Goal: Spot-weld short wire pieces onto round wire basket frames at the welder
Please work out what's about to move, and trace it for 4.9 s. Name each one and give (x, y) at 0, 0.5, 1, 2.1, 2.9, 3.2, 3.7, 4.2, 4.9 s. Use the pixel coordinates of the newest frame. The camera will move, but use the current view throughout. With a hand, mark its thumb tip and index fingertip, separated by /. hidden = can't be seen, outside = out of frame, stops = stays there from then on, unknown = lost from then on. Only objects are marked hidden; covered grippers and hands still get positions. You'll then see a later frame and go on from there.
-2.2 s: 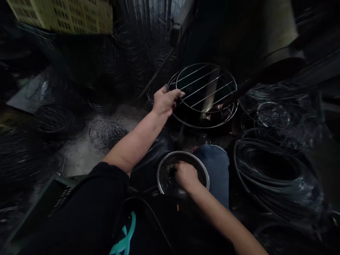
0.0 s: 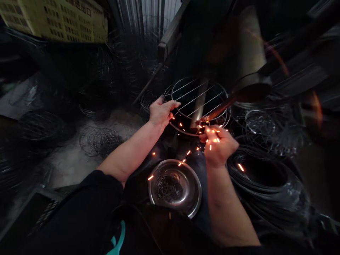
round wire basket frame: (198, 105) (197, 103) (189, 109) (195, 113) (197, 110) (196, 107) stops
short wire piece: hidden hidden hidden (215, 181) (205, 133) (203, 130) (203, 129) (205, 124) (199, 133)
left hand: (182, 103)/(171, 100) (177, 92)/(170, 88) (172, 106)/(161, 103) (178, 111)/(167, 108) (181, 110)/(170, 106) (180, 108)/(169, 104) (180, 105)/(170, 101) (180, 101)/(170, 100) (183, 105)/(170, 103)
right hand: (208, 126)/(205, 127) (173, 172)/(170, 173) (165, 176)/(164, 177) (213, 180)/(217, 177) (207, 135)/(204, 133) (204, 131)/(203, 130) (205, 131)/(206, 131) (207, 125)/(207, 125) (204, 136)/(200, 132)

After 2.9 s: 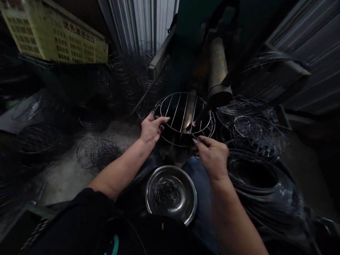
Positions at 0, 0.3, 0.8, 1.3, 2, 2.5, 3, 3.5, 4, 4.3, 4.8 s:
short wire piece: (194, 137) (191, 135) (192, 134) (193, 130) (188, 137) (190, 132) (190, 132) (191, 129) hidden hidden hidden
left hand: (171, 118)/(161, 115) (170, 116)/(161, 114) (170, 114)/(162, 111) (170, 111)/(162, 110) (172, 113)/(162, 112) (175, 114)/(164, 112) (175, 112)/(165, 110) (176, 111)/(166, 110) (166, 117)/(161, 118) (164, 95)/(163, 98) (162, 107)/(157, 106)
right hand: (195, 139)/(193, 138) (192, 135)/(192, 135) (193, 136)/(194, 136) (194, 131)/(195, 130) (192, 140)/(189, 136) (190, 134)/(190, 134) (192, 133)/(192, 134) (193, 131)/(193, 131) (182, 155)/(180, 153) (167, 191)/(162, 192) (180, 180)/(177, 177)

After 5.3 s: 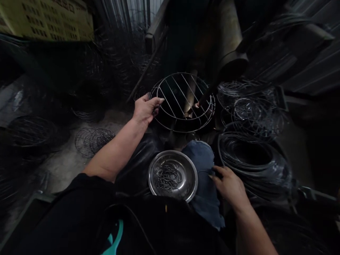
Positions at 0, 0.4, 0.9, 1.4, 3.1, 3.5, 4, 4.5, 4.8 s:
round wire basket frame: (183, 101) (186, 101) (186, 97) (187, 93) (188, 97) (187, 96) (186, 97) (186, 94) (187, 94)
short wire piece: (211, 172) (210, 155) (193, 119) (195, 114) hidden hidden hidden hidden hidden
short wire piece: hidden hidden hidden hidden hidden hidden (184, 134) (187, 110) (191, 114)
left hand: (164, 100)/(156, 99) (165, 101)/(157, 101) (166, 98)/(159, 96) (169, 92)/(161, 90) (169, 94)/(162, 90) (167, 95)/(158, 88) (166, 95)/(157, 88) (167, 93)/(160, 90) (170, 95)/(164, 91)
right hand: (210, 173)/(207, 167) (210, 158)/(202, 155) (194, 119)/(193, 119) (196, 114)/(195, 114) (164, 169)/(162, 171) (163, 175)/(157, 174) (186, 137)/(183, 135) (188, 111)/(188, 111) (192, 115)/(193, 115)

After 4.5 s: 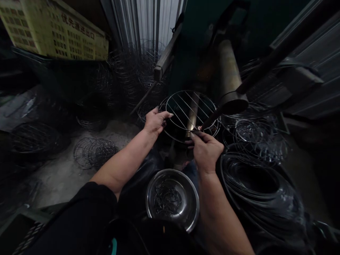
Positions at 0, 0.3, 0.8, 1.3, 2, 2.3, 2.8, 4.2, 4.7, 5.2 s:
round wire basket frame: (190, 116) (191, 117) (195, 116) (195, 117) (194, 117) (194, 118) (187, 118) hidden hidden (182, 121)
short wire piece: (191, 132) (195, 136) (198, 135) (199, 132) (196, 138) (195, 137) (198, 138) hidden hidden hidden
right hand: (192, 133)/(191, 133) (196, 137)/(197, 137) (199, 136)/(200, 136) (200, 133)/(200, 133) (197, 138)/(198, 138) (196, 138)/(197, 138) (200, 141)/(199, 137) (168, 186)/(173, 190) unknown

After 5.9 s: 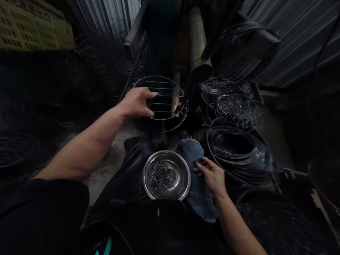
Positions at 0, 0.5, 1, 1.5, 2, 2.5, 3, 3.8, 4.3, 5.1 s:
round wire basket frame: (158, 102) (164, 105) (162, 103) (164, 103) (164, 104) (166, 97) (167, 94) (170, 95) (170, 97) (168, 98)
short wire piece: (196, 162) (197, 157) (183, 129) (180, 126) (182, 128) (175, 116) (177, 112) (179, 113) (181, 112) (183, 120)
left hand: (154, 114)/(159, 95) (159, 116)/(161, 101) (156, 116)/(161, 97) (154, 116)/(162, 98) (154, 119)/(162, 101) (157, 110)/(165, 93) (157, 106)/(166, 89) (158, 105)/(168, 90) stops
right hand: (197, 161)/(201, 156) (195, 156)/(201, 155) (184, 131)/(187, 128) (179, 127)/(185, 126) (184, 128)/(185, 127) (174, 119)/(174, 118) (177, 112)/(179, 111) (179, 115)/(181, 114) (180, 111)/(182, 111) (182, 120)/(189, 119)

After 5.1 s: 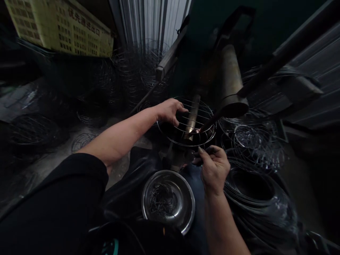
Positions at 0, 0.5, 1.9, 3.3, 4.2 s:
round wire basket frame: (187, 120) (187, 121) (191, 119) (182, 124) (181, 124)
short wire piece: (199, 148) (191, 139) (194, 140) (208, 152) (190, 147)
left hand: (177, 124)/(189, 112) (178, 128)/(189, 115) (181, 128)/(191, 115) (187, 132)/(180, 120) (174, 128)/(181, 118)
right hand: (199, 148)/(206, 148) (191, 140)/(192, 139) (195, 142)/(196, 141) (206, 153)/(206, 150) (190, 149)/(191, 145)

